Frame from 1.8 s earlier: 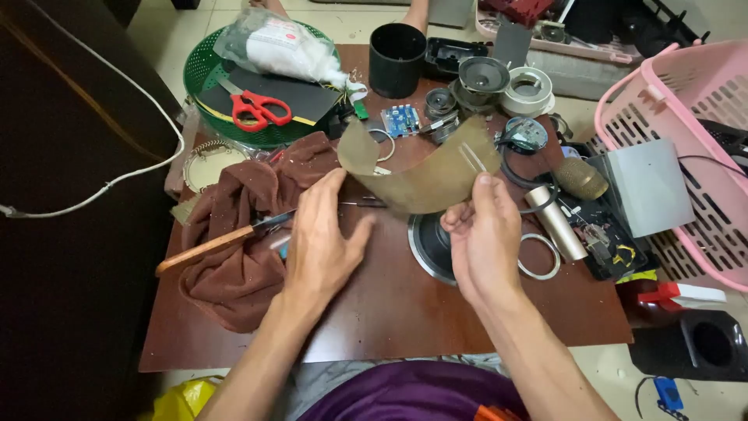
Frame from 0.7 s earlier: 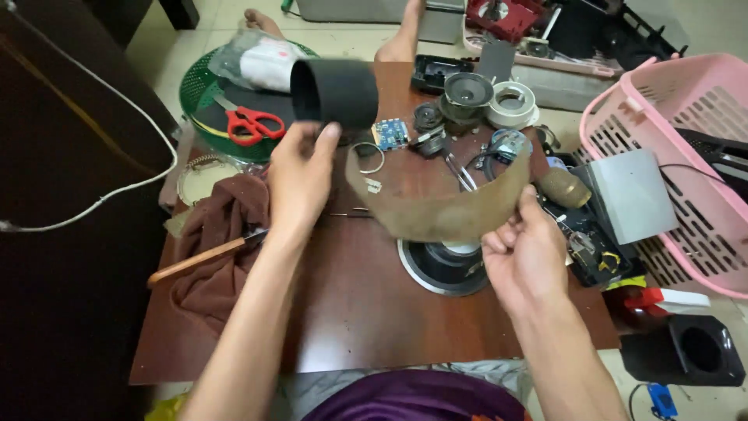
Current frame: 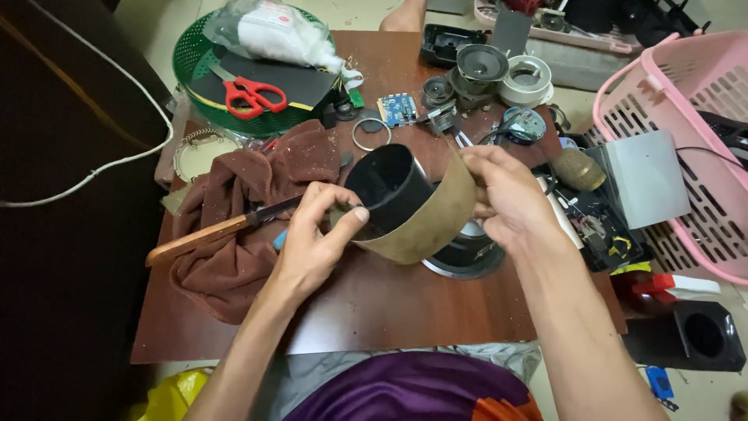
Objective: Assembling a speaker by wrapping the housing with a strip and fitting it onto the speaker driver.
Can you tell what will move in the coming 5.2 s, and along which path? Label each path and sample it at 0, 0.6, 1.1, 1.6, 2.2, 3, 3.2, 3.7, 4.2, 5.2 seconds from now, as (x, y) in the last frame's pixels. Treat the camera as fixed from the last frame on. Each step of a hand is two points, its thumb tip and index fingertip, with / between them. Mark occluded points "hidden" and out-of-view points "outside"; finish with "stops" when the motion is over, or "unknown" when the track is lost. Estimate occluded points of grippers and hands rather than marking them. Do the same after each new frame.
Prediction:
tan flexible strip: (425, 229) (399, 201) (365, 204) (316, 202) (401, 135) (420, 145) (398, 153) (404, 144) (363, 251) (384, 250)
black cylindrical speaker housing: (388, 189) (354, 178) (404, 193) (359, 161) (362, 182) (396, 277) (346, 263) (397, 242) (383, 195) (383, 185)
left hand: (363, 214)/(360, 208) (343, 187)/(342, 206) (321, 157)/(351, 164) (297, 142)/(319, 157) (303, 165)/(335, 167) (373, 280)/(395, 256) (308, 262)/(330, 245) (318, 205)/(365, 181) (366, 185)/(365, 173) (371, 283)/(374, 265)
right hand: (465, 157)/(459, 149) (443, 177)/(446, 139) (436, 142)/(429, 150) (432, 129)/(418, 137) (439, 162)/(448, 131) (508, 115)/(520, 75) (488, 100)/(502, 80) (412, 132)/(409, 116) (400, 123)/(403, 115) (397, 228)/(405, 115)

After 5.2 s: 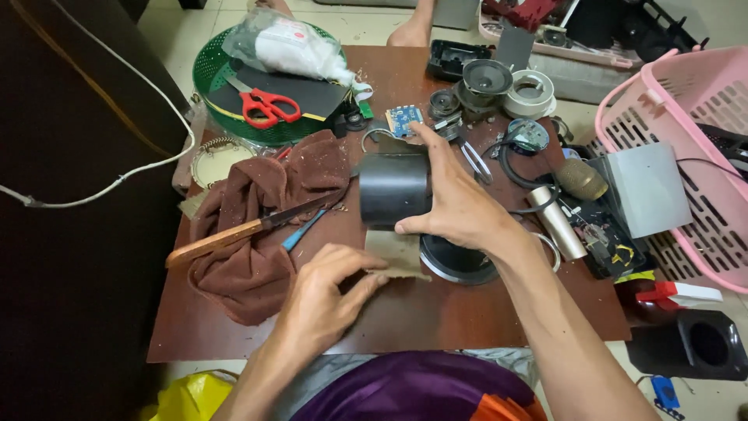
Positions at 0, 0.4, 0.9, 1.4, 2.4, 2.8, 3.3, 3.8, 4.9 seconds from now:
tan flexible strip: (393, 253) (408, 227) (406, 222) (382, 217) (352, 208) (358, 203) (374, 201) (373, 220) (374, 192)
black cylindrical speaker housing: (394, 189) (397, 185) (403, 183) (393, 197) (365, 222) (366, 214) (374, 187) (376, 205) (372, 192)
left hand: (381, 284)/(383, 267) (388, 219)/(380, 219) (389, 209)/(377, 205) (366, 194)/(360, 177) (363, 202)/(335, 167) (367, 195)/(329, 166) (382, 213)/(368, 181) (393, 231)/(369, 194) (364, 174)/(365, 192)
right hand: (405, 232)/(415, 124) (397, 223)/(408, 148) (417, 214)/(416, 146) (407, 232)/(415, 161) (379, 219)/(369, 221) (369, 218)/(370, 209) (371, 235)/(382, 177) (372, 256)/(386, 192) (374, 199)/(379, 189)

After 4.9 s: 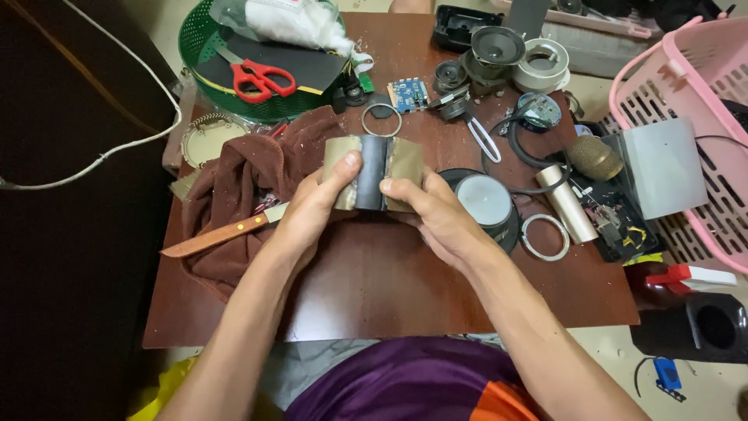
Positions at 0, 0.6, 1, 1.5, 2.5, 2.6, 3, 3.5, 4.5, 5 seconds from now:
tan flexible strip: (374, 173) (409, 175) (343, 165) (411, 177) (318, 180) (321, 182) (408, 178) (392, 146) (401, 214) (397, 160)
black cylindrical speaker housing: (372, 173) (363, 165) (375, 170) (367, 170) (377, 171) (378, 174) (350, 176) (327, 102) (371, 165) (431, 119)
left hand: (362, 154)/(364, 173) (319, 122)/(331, 126) (359, 156)/(352, 165) (355, 151)/(355, 165) (266, 135)/(295, 133) (287, 139)/(302, 139) (274, 132)/(286, 149) (221, 159)/(247, 158) (286, 186)/(295, 168) (251, 180)/(287, 156)
right hand: (373, 181)/(379, 170) (414, 155)/(386, 154) (414, 168)/(385, 162) (443, 139)/(395, 148) (454, 136)/(413, 148) (447, 140)/(411, 149) (458, 127)/(436, 147) (508, 121)/(469, 122) (528, 138)/(500, 102) (568, 101)/(526, 105)

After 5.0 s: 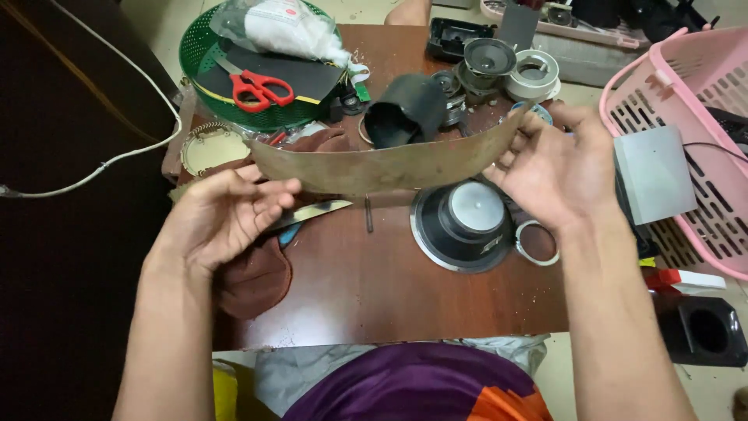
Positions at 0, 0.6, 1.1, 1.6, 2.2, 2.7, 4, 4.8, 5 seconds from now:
tan flexible strip: (392, 167) (390, 138) (367, 146) (349, 182) (379, 194) (358, 210) (367, 220) (374, 199) (368, 200)
left hand: (247, 188)/(283, 164) (289, 154)/(272, 177) (299, 161)/(261, 156) (276, 159)/(223, 101) (316, 179)/(339, 133) (296, 208)/(342, 140) (336, 226)/(346, 157) (341, 186)/(336, 143) (329, 167)/(321, 133)
right hand: (557, 110)/(516, 113) (479, 134)/(507, 129) (443, 144)/(467, 145) (426, 170)/(445, 181) (427, 177)/(428, 176) (411, 139)/(378, 154) (384, 189)/(393, 185) (413, 156)/(388, 171) (405, 166)/(400, 173)

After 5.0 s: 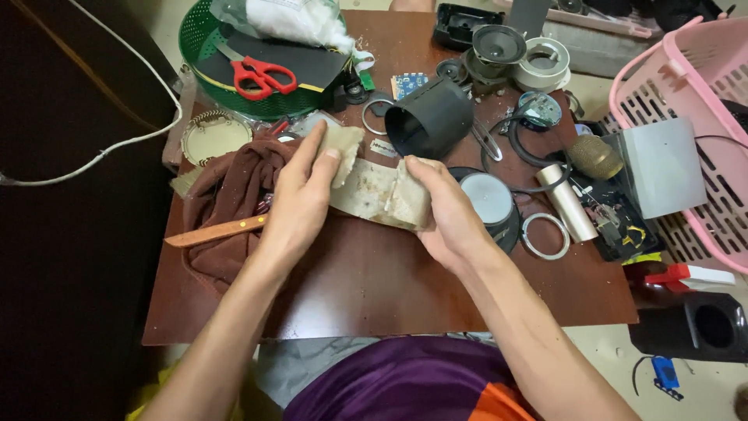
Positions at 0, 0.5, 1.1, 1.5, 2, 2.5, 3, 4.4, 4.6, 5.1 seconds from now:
tan flexible strip: (374, 189) (357, 194) (382, 197) (389, 196) (393, 189) (337, 161) (345, 154) (415, 156) (415, 158) (421, 157)
black cylindrical speaker housing: (428, 118) (428, 118) (465, 121) (461, 121) (482, 96) (379, 166) (382, 165) (377, 171) (379, 172) (383, 177)
left hand: (336, 155)/(327, 120) (305, 171)/(312, 131) (326, 197)/(327, 140) (326, 199)/(338, 132) (333, 192)/(344, 128) (332, 179)/(335, 134) (381, 197)/(343, 123) (353, 200)/(337, 132) (352, 201)/(338, 132) (345, 209)/(345, 132)
right hand: (413, 155)/(407, 162) (410, 149)/(437, 137) (462, 157)/(488, 90) (480, 121)/(488, 89) (525, 125)/(528, 65) (422, 169)/(403, 125) (416, 189)/(401, 124) (401, 172)/(398, 121) (401, 166)/(397, 125) (396, 163)/(429, 128)

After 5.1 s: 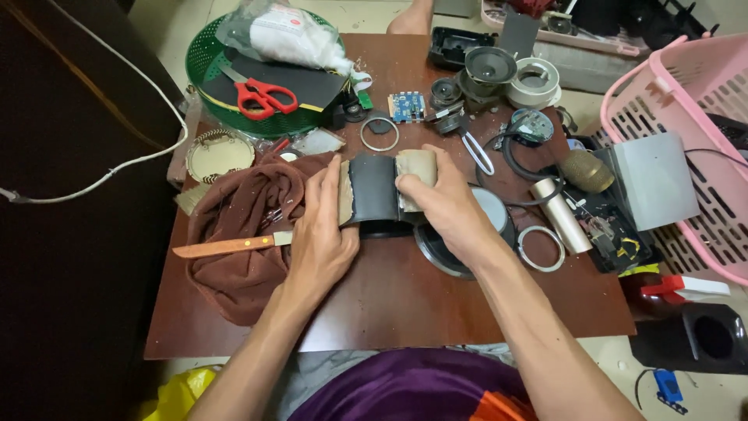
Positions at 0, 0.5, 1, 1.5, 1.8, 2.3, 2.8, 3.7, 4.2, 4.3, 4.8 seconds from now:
tan flexible strip: (414, 173) (410, 173) (415, 174) (423, 145) (424, 147) (415, 148) (444, 129) (459, 86) (686, 121) (666, 148) (698, 155)
black cylindrical speaker housing: (378, 193) (374, 192) (377, 192) (375, 163) (373, 165) (373, 164) (384, 137) (500, 109) (698, 164) (698, 189) (697, 197)
brown cloth: (242, 236) (242, 236) (242, 236) (242, 236) (242, 236) (242, 236) (242, 236) (242, 236) (311, 208) (313, 206) (263, 168)
left hand: (341, 225)/(340, 151) (340, 223)/(338, 150) (346, 217)/(333, 147) (352, 192)/(330, 128) (323, 175)/(319, 141) (381, 164)/(335, 146) (379, 143)/(324, 121) (431, 141)/(422, 117) (348, 188)/(328, 166) (347, 189)/(333, 169) (216, 162)/(216, 162)
right hand: (390, 180)/(421, 145) (392, 182)/(424, 144) (406, 166)/(431, 139) (407, 159)/(407, 150) (401, 158)/(417, 148) (388, 165)/(407, 141) (413, 138)/(425, 137) (562, 114)/(500, 123) outside/(713, 161) (746, 194)/(702, 185) (744, 192)/(702, 189)

